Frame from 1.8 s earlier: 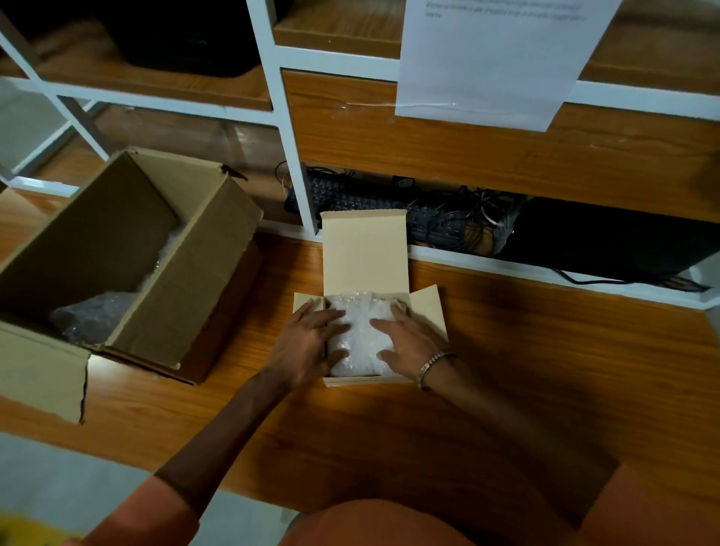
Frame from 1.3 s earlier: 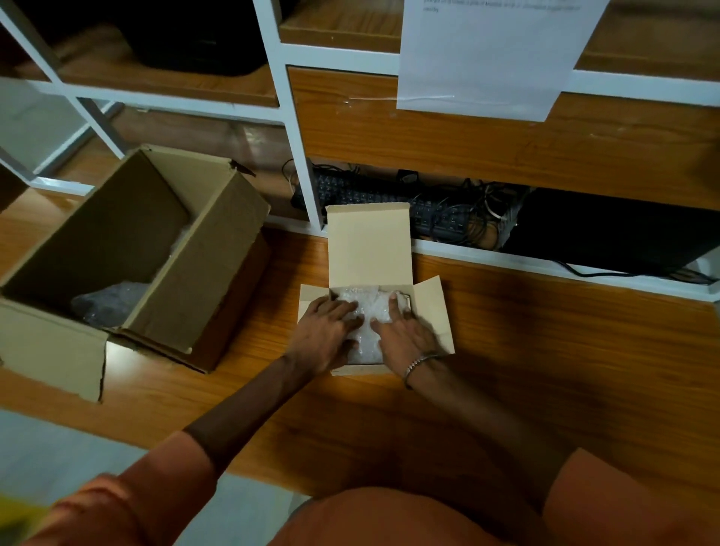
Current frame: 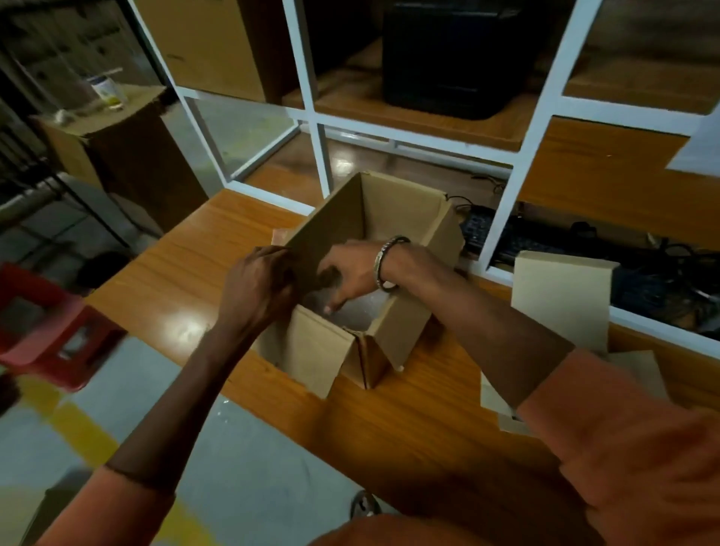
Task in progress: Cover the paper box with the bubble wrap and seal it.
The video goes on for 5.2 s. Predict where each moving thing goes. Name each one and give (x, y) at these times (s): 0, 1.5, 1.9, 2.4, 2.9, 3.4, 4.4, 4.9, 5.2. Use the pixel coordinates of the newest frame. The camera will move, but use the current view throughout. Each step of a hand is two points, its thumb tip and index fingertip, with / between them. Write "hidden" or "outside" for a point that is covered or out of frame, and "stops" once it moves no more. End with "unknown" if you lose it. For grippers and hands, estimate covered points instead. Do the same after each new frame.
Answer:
clear bubble wrap sheet: (350, 310) (598, 378) (627, 402) (625, 390) (628, 337) (579, 340) (596, 347) (571, 344) (557, 347)
left hand: (299, 278)/(297, 259) (563, 324)/(564, 342) (593, 338)/(584, 363) (639, 363)/(585, 319) (604, 314)/(602, 327) (519, 293)/(532, 305) (603, 325)/(598, 318) (584, 325)/(584, 325) (556, 345)/(546, 320)
right hand: (326, 307)/(325, 272) (672, 332)/(668, 339) (663, 339)/(666, 316) (637, 347)/(639, 344) (656, 312)/(634, 267) (639, 342)/(630, 344) (605, 322)/(610, 304) (609, 303)/(589, 293) (612, 314)/(621, 313)

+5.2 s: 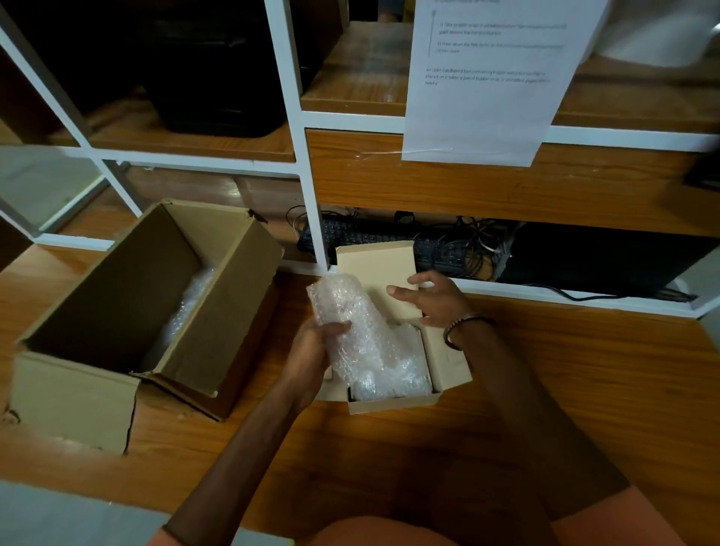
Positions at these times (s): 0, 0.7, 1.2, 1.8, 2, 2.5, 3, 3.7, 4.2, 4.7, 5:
clear bubble wrap sheet: (354, 328) (392, 362) (391, 360) (388, 357) (389, 352) (391, 345) (395, 335) (395, 339) (390, 356) (400, 373) (400, 373)
left hand: (349, 327)/(346, 307) (363, 362)/(345, 336) (381, 368)/(369, 330) (367, 388)/(364, 326) (364, 389)/(364, 326) (364, 391)/(364, 326) (368, 389)/(367, 325) (366, 390)/(364, 326) (362, 366)/(345, 320) (342, 363)/(318, 339) (385, 373)/(367, 344)
right hand: (387, 288)/(405, 284) (407, 346)/(419, 322) (419, 368)/(397, 339) (424, 378)/(400, 339) (428, 381)/(408, 338) (420, 386)/(408, 325) (418, 390)/(407, 325) (424, 378)/(413, 328) (414, 377)/(410, 317) (429, 357)/(452, 332) (418, 365)/(422, 340)

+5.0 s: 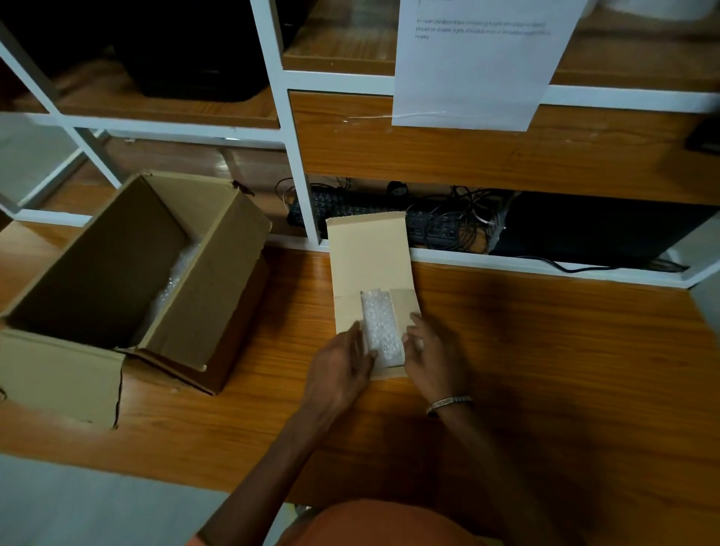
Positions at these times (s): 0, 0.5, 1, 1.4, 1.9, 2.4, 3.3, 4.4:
small tan paper box with hinged lid: (379, 324) (379, 325) (379, 325) (376, 334) (377, 338) (379, 349) (378, 345) (375, 344)
left hand: (375, 346)/(358, 318) (357, 337)/(362, 318) (347, 337)/(317, 313) (316, 300)/(311, 277) (371, 352)/(359, 328) (343, 344)/(331, 306) (349, 370)/(350, 343) (338, 387)/(346, 360)
right hand: (408, 337)/(413, 313) (405, 333)/(414, 307) (392, 317)/(403, 278) (420, 320)/(418, 299) (406, 346)/(417, 304) (428, 346)/(417, 305) (402, 369)/(399, 331) (405, 380)/(400, 345)

